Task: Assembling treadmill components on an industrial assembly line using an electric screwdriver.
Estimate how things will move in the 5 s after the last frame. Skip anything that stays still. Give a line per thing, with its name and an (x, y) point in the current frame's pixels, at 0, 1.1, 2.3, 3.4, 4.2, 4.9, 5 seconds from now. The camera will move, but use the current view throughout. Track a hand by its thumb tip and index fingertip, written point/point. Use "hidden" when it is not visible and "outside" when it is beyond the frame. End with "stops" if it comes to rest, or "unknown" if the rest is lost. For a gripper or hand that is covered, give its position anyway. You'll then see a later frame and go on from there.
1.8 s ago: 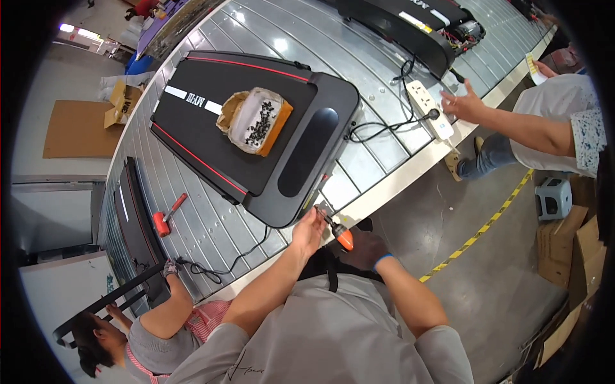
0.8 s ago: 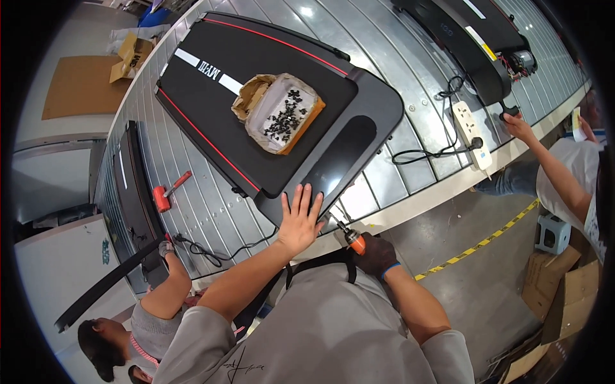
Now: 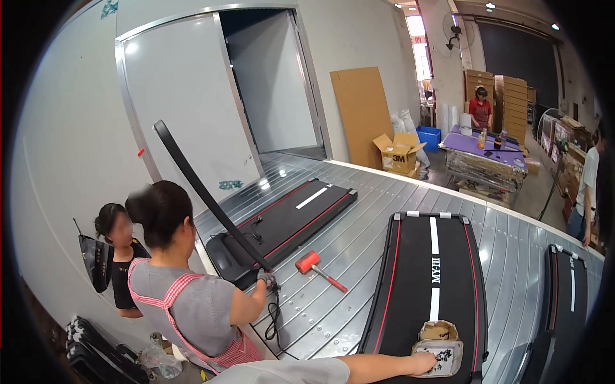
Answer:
black treadmill base: (430, 298) (430, 298) (430, 298) (394, 307) (405, 301) stops
left hand: (427, 367)/(425, 367) outside (329, 367)/(356, 356) (279, 378)/(301, 359) (329, 326)/(330, 324) (349, 378)/(352, 374) (351, 383)/(355, 381)
right hand: (389, 340)/(405, 332) outside outside outside outside outside outside

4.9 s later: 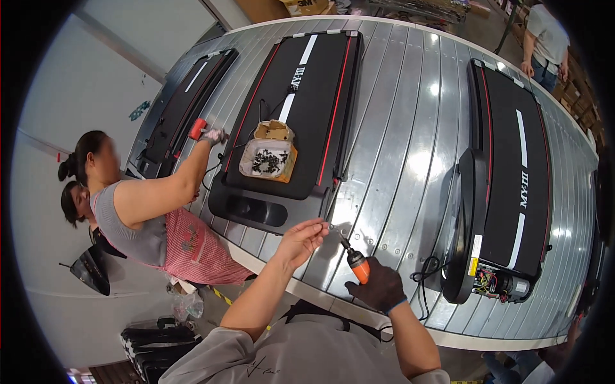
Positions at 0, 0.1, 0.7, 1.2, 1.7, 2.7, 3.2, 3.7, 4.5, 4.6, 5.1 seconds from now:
orange electric screwdriver: (357, 264) (359, 265) (382, 256) (355, 213) (345, 218) (379, 232) (440, 343) (491, 321) (533, 297) stops
cardboard box of screws: (269, 154) (269, 154) (269, 154) (269, 154) (269, 154) (275, 157) (340, 149) (467, 187) (524, 262) stops
black treadmill base: (514, 173) (514, 173) (514, 173) (514, 173) (514, 173) (514, 173) (514, 173) (514, 173) (458, 162) (459, 162) (459, 194)
small black screw: (332, 227) (329, 229) (331, 252) (313, 219) hidden hidden hidden hidden hidden hidden hidden
left hand: (315, 224)/(318, 218) (318, 229)/(323, 225) (325, 246)/(328, 244) (307, 221)/(312, 218) (295, 233)/(303, 234) (274, 186)/(262, 185) (318, 186)/(312, 186) (405, 212)/(407, 203) (290, 268)/(288, 261) (307, 270)/(308, 272) (306, 281)/(316, 287)
right hand: (350, 286)/(368, 268) (353, 288)/(369, 267) (372, 296)/(373, 276) (358, 248)/(356, 233) (347, 250)/(342, 238) (344, 265)/(360, 249) (408, 345)/(426, 334) (456, 327)/(471, 324) (445, 286)/(446, 278) (442, 286)/(442, 280) (431, 320)/(431, 314)

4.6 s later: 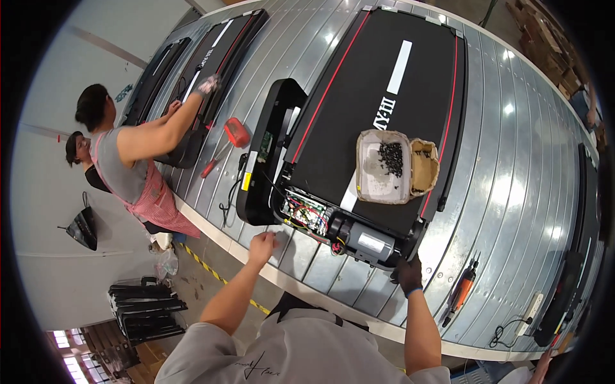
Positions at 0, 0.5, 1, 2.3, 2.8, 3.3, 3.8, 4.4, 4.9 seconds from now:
black treadmill base: (380, 130) (388, 163) (409, 214) (417, 207) stops
black plastic motor cover: (266, 152) (266, 152) (266, 152) (266, 152) (266, 152) (351, 214) (353, 326) (364, 324) (381, 296)
left hand: (272, 229)/(274, 231) (270, 239)/(280, 246) (329, 277)/(334, 279) (366, 287)/(363, 284) (353, 291)/(356, 288) (296, 236)/(316, 231) (291, 295)/(281, 252) (254, 281)/(245, 252) (270, 230)/(253, 215)
right hand: (401, 258)/(403, 252) (387, 290)/(390, 285) (432, 309)/(448, 300) (376, 290)/(394, 278) (400, 288)/(418, 276) (421, 299)/(438, 273) (454, 365)/(446, 350) (426, 366)/(419, 353) (418, 316)/(434, 315)

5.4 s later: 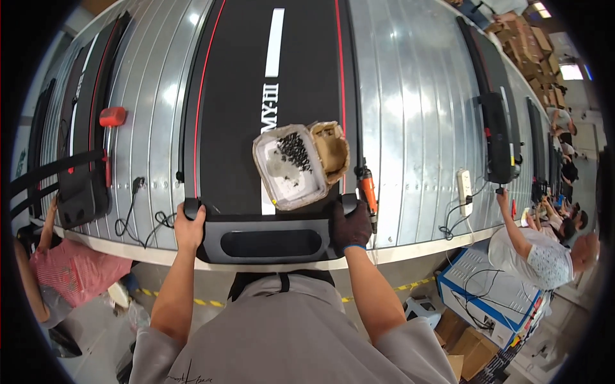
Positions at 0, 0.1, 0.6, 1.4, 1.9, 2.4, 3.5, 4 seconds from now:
orange electric screwdriver: (367, 190) (367, 190) (355, 184) (388, 256) (363, 252) (333, 233) (253, 206) (252, 194)
black treadmill base: (274, 120) (274, 120) (266, 114) (322, 101) stops
black plastic motor cover: (270, 239) (273, 233) (260, 234) (380, 193) stops
left hand: (202, 208)/(188, 206) (205, 193)/(197, 197) (189, 192)/(185, 196) (295, 201)/(278, 205) (293, 122)/(291, 119) (281, 166)/(281, 175) (288, 174)/(288, 182) (285, 163)/(285, 171)
right hand: (338, 205)/(358, 204) (344, 198)/(366, 189) (344, 189)/(353, 179) (372, 259)/(371, 248) (321, 259)/(325, 248) (289, 243)/(301, 227) (230, 195)/(240, 196) (228, 182)/(236, 186)

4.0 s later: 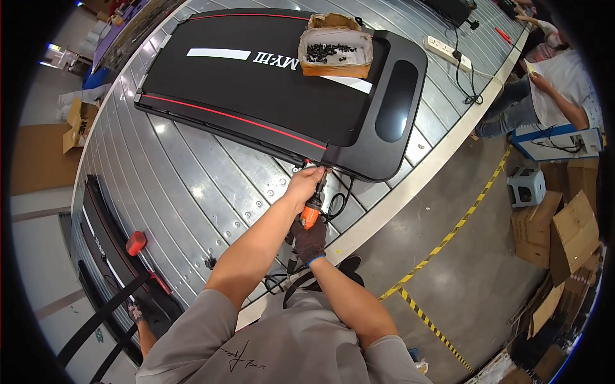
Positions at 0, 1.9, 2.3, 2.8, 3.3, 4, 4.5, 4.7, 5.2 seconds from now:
orange electric screwdriver: (310, 213) (397, 225) (380, 218) (345, 234) (314, 242) (332, 275) (358, 254) (387, 233) (404, 220)
small black screw: hidden (371, 180) (347, 190) (309, 208) (281, 220) hidden hidden hidden hidden
left hand: (323, 170)/(329, 176) (365, 170)/(369, 166) (338, 186)/(345, 187) (303, 211)/(309, 211) (277, 222)/(281, 219) (289, 233)/(269, 209) (302, 212)/(287, 193) (280, 152)/(279, 148) (290, 145)/(289, 140)
right hand: (290, 222)/(300, 219) (391, 244)/(405, 223) (381, 240)/(390, 217) (350, 253)/(351, 234) (323, 262)/(326, 244) (340, 290)/(342, 272) (361, 270)/(367, 251) (385, 251)/(395, 236) (393, 237)/(407, 224)

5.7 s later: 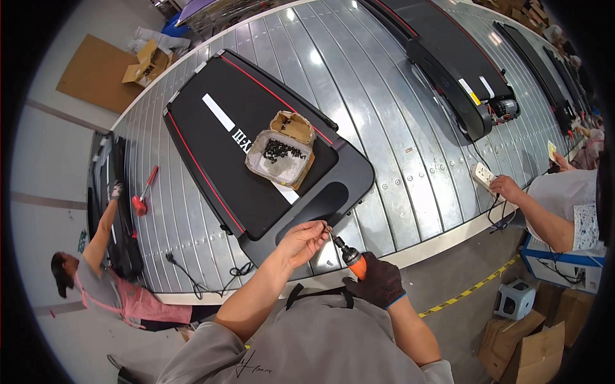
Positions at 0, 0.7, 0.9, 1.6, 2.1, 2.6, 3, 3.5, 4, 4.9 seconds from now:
orange electric screwdriver: (355, 261) (349, 265) (349, 270) (310, 268) (315, 266) (324, 268) (331, 270) (383, 254) (409, 263) (395, 232)
small black screw: (328, 228) (314, 242) (314, 249) (289, 240) (295, 235) hidden hidden hidden hidden hidden
left hand: (318, 224)/(325, 224) (303, 236)/(310, 237) (305, 244)/(311, 245) (284, 239)/(289, 238) (292, 236)/(297, 235) (301, 235)/(305, 206) (296, 250)/(308, 219) (259, 182)/(258, 179) (270, 178)/(268, 179) (340, 224)/(344, 222)
right hand: (346, 282)/(364, 264) (349, 287)/(358, 266) (350, 292)/(355, 272) (308, 285)/(320, 272) (310, 284)/(324, 270) (319, 287)/(331, 272) (328, 283)/(336, 273) (373, 271)/(384, 259) (397, 277)/(410, 267) (404, 251)/(399, 231)

